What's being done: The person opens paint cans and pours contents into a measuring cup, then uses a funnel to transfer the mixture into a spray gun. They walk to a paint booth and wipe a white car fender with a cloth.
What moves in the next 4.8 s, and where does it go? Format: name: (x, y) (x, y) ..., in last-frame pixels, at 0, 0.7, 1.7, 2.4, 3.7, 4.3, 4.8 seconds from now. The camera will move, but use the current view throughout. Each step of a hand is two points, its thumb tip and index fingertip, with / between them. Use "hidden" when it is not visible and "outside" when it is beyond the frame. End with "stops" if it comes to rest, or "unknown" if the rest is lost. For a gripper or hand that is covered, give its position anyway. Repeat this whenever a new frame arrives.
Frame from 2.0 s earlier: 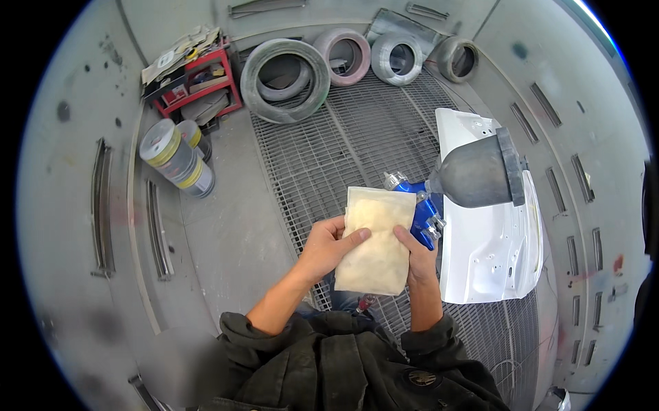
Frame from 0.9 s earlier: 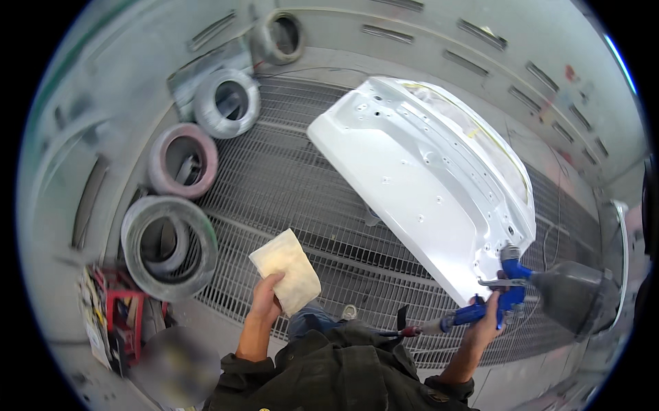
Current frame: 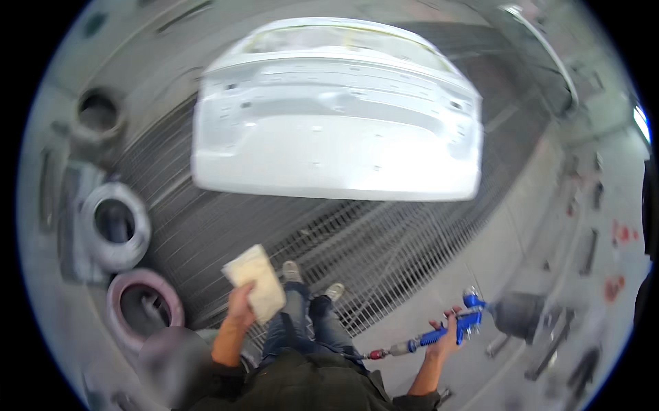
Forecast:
pale yellow wiping cloth: (255, 283) (182, 189) (396, 189) (457, 181) (222, 125) (258, 99) (218, 66)
blue spray gun with grey cup: (480, 312) (363, 267) (432, 292) (471, 281) (368, 205) (382, 162) (344, 135)
left hand: (250, 284)/(256, 277) (190, 193)/(188, 193) (401, 206)/(409, 196) (462, 201)/(467, 189) (230, 126)/(223, 125) (266, 105)/(260, 94) (224, 64)/(221, 68)
right hand: (453, 317)/(462, 310) (341, 287)/(342, 277) (416, 295)/(418, 292) (453, 287)/(453, 285) (344, 229)/(343, 225) (363, 185)/(364, 185) (330, 147)/(333, 151)

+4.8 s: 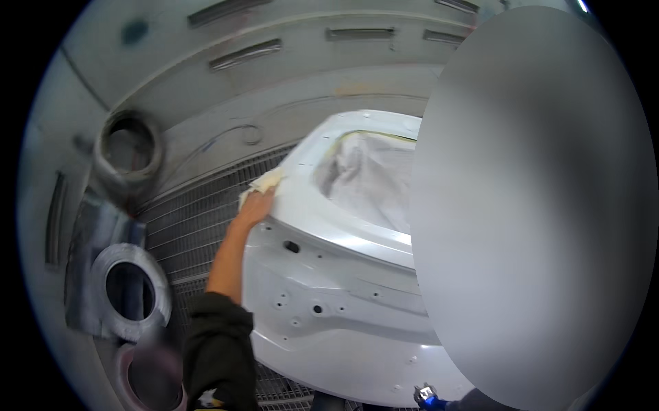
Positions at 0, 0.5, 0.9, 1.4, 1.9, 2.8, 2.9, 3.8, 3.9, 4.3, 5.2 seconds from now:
pale yellow wiping cloth: (263, 188) (423, 268) (538, 284) (561, 269) (555, 368) (590, 298) (591, 273) (550, 195) (550, 205) (504, 171) (364, 128)
blue spray gun with grey cup: (432, 400) outside (506, 408) (544, 410) (582, 395) (626, 280) (627, 254) (570, 105) (560, 98) (516, 79) (439, 58)
left hand: (272, 191)/(268, 188) (426, 300)/(440, 269) (538, 304)/(548, 282) (568, 282)/(562, 272) (559, 359)/(555, 359) (591, 297)/(586, 293) (593, 272)/(588, 269) (554, 194)/(547, 200) (551, 192)/(545, 201) (501, 162)/(494, 161) (370, 126)/(355, 120)
right hand: outside outside outside outside (576, 399)/(578, 392) (624, 289)/(620, 286) (626, 264)/(622, 261) (575, 114)/(569, 113) (567, 107)/(560, 105) (525, 83)/(518, 85) (448, 63)/(451, 70)

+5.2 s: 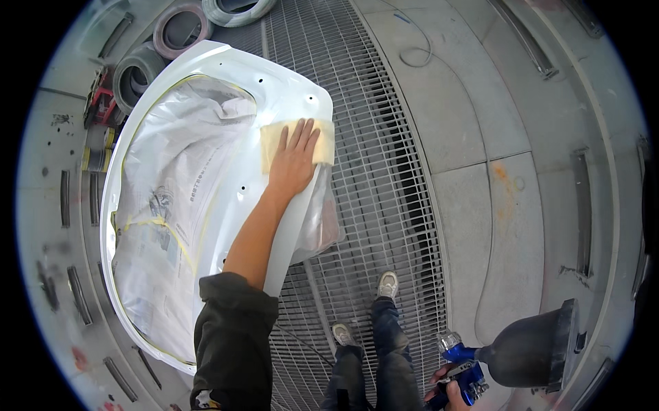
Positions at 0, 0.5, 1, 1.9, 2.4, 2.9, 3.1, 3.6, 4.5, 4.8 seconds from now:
pale yellow wiping cloth: (298, 144) (280, 238) (249, 363) outside outside outside outside outside outside outside
blue spray gun with grey cup: (473, 361) (456, 369) outside outside outside hidden hidden outside outside outside
left hand: (313, 160)/(318, 132) (290, 258)/(308, 235) (255, 372)/(262, 359) outside outside outside outside outside outside outside
right hand: (446, 377)/(432, 375) (432, 389)/(425, 378) outside outside outside unknown

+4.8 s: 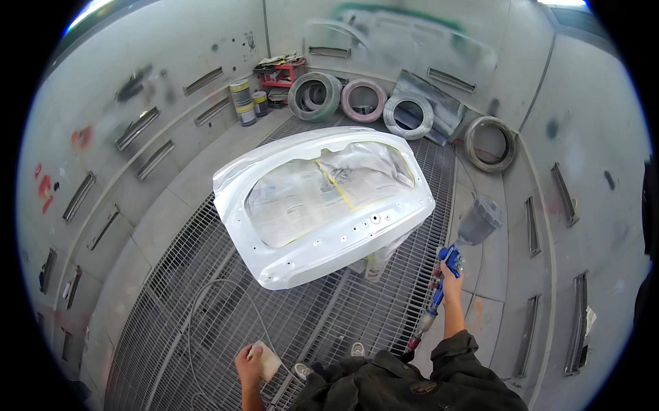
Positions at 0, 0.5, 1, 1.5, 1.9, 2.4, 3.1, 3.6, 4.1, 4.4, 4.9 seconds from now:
pale yellow wiping cloth: (266, 361) (250, 387) (238, 377) (176, 386) (135, 348) (106, 280) (123, 173) (169, 120) (203, 105) (232, 83) (279, 71)
blue spray gun with grey cup: (453, 254) (456, 242) (409, 257) (300, 266) (224, 235) (194, 180) (203, 148) (212, 135) (235, 109) (241, 100) (253, 98)
left hand: (258, 348)/(256, 346) (240, 377)/(235, 375) (231, 367)/(227, 365) (165, 382)/(172, 383) (125, 341)/(132, 342) (102, 276)/(106, 279) (120, 168)/(123, 172) (168, 114)/(171, 118) (202, 99)/(205, 104) (233, 78)/(235, 82) (286, 66)/(285, 73)
right hand: (443, 263)/(441, 262) (447, 249)/(445, 250) (401, 264)/(402, 265) (290, 274)/(294, 274) (218, 245)/(221, 245) (189, 188)/(191, 190) (202, 150)/(205, 151) (213, 134)/(215, 137) (235, 109)/(238, 112) (242, 99)/(245, 103) (257, 98)/(258, 100)

